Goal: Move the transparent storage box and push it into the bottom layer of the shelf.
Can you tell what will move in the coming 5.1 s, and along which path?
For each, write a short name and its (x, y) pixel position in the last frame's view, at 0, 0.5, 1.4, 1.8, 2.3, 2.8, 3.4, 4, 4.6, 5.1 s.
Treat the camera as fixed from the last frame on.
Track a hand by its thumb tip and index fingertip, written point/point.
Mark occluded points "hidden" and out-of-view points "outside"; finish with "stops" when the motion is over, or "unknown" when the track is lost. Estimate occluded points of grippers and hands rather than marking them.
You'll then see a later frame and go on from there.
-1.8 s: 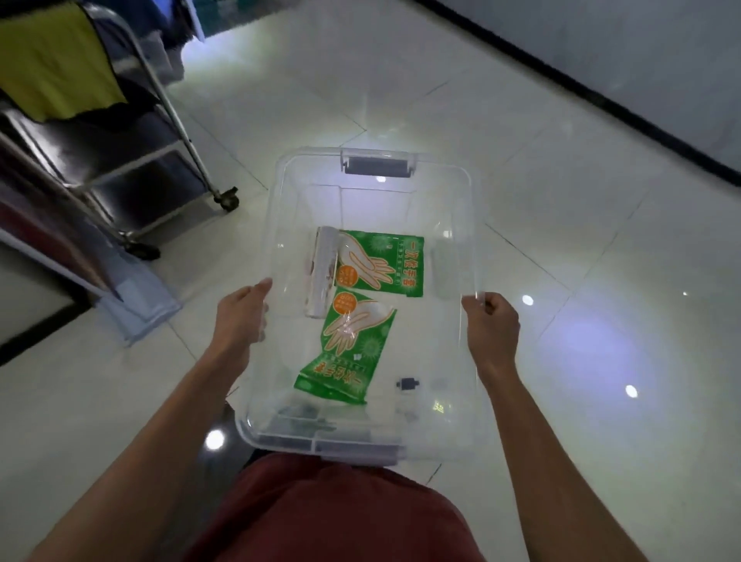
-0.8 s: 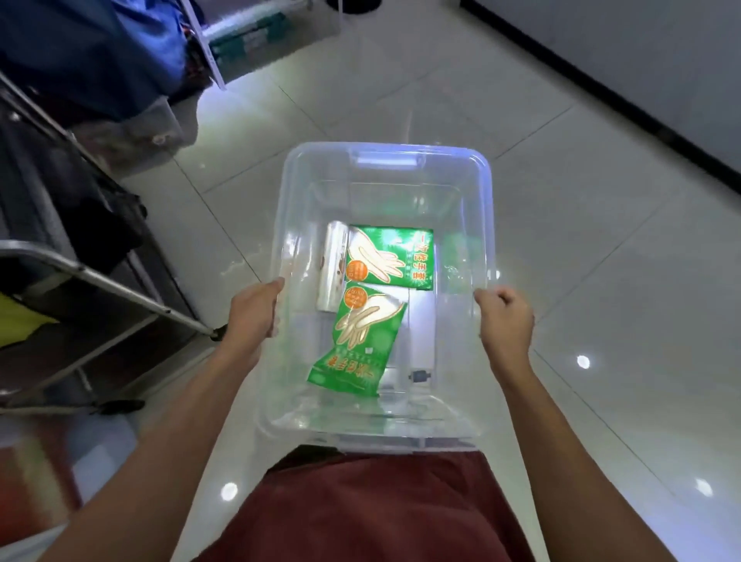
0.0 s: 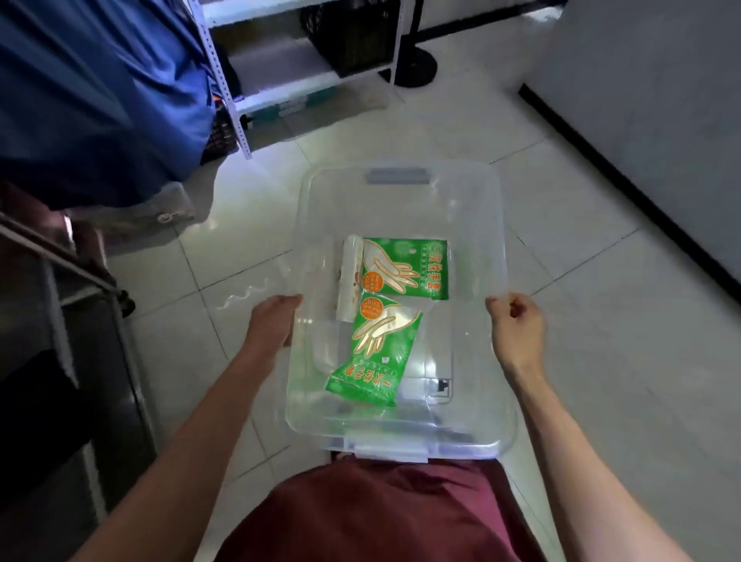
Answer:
transparent plastic storage box: (401, 308) (370, 152) (308, 79) (307, 115) (309, 155) stops
left hand: (301, 299)/(294, 309) (302, 132)/(306, 136) (266, 55)/(254, 67) (275, 96)/(272, 107) (279, 142)/(275, 150) (282, 146)/(275, 152) (281, 99)/(277, 88) (283, 115)/(283, 105) (291, 121)/(297, 101) (308, 96)/(305, 92)
right hand: (492, 300)/(491, 307) (441, 112)/(442, 120) (347, 27)/(345, 33) (332, 77)/(335, 79) (332, 127)/(335, 129) (334, 130)/(336, 130) (313, 90)/(307, 81) (319, 106)/(312, 104) (327, 91)/(332, 86) (321, 86)/(323, 79)

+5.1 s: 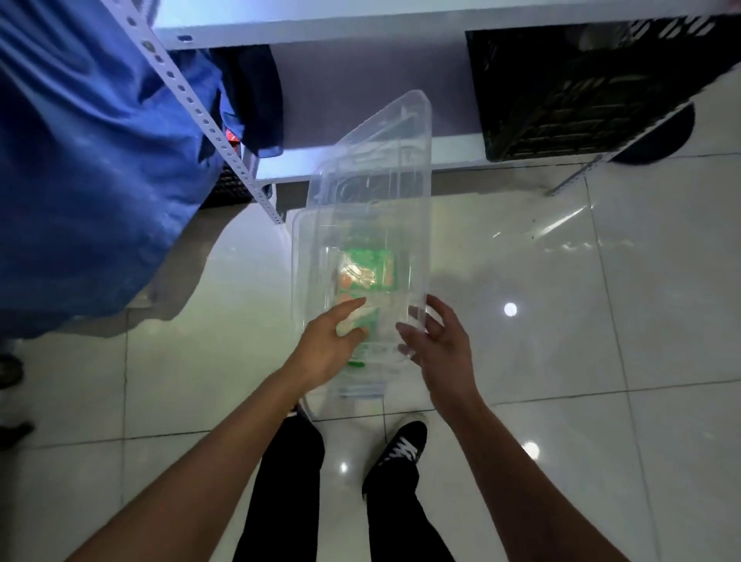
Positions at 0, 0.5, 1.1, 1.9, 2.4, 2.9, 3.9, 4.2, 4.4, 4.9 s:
transparent plastic storage box: (357, 301) (357, 301) (357, 301) (357, 301) (357, 301) (364, 304) (363, 298) (367, 300) (369, 296) (384, 312)
transparent plastic box lid: (370, 249) (295, 250) (346, 297) (366, 287) (364, 295) (365, 295) (366, 290) (370, 296) (372, 292) (387, 312)
left hand: (365, 326)/(366, 296) (294, 316)/(291, 301) (252, 339)/(257, 323) (298, 362)/(285, 339) (314, 379)/(299, 381) (348, 379)/(345, 390) (320, 378)/(315, 385) (285, 332)/(272, 323) (293, 315)/(267, 291) (344, 313)/(345, 281)
right hand: (406, 329)/(421, 299) (317, 382)/(313, 335) (413, 339)/(437, 319) (410, 377)/(433, 348) (394, 379)/(426, 380) (374, 384)/(375, 390) (392, 344)/(392, 314) (394, 342)/(396, 308) (380, 353)/(390, 317) (396, 359)/(400, 338)

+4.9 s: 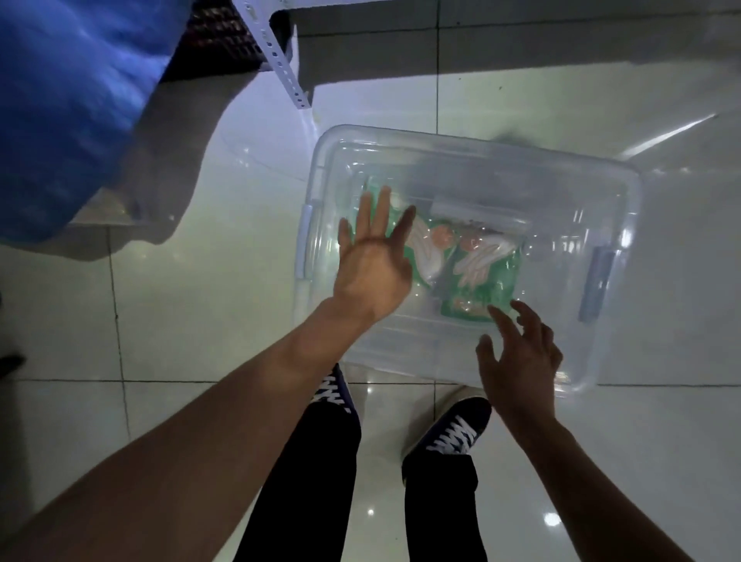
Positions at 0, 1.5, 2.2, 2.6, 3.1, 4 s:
transparent plastic storage box: (461, 257) (485, 225) (456, 230) (463, 221) (524, 100) outside
transparent plastic box lid: (465, 257) (494, 219) (462, 222) (476, 205) outside outside
left hand: (405, 260)/(410, 205) (476, 325)/(537, 275) (364, 328)/(359, 338) (338, 289)/(346, 295) (180, 217)/(211, 246) outside
right hand: (484, 341)/(493, 307) (560, 351)/(592, 355) (568, 339)/(574, 335) (624, 303)/(595, 331) outside outside

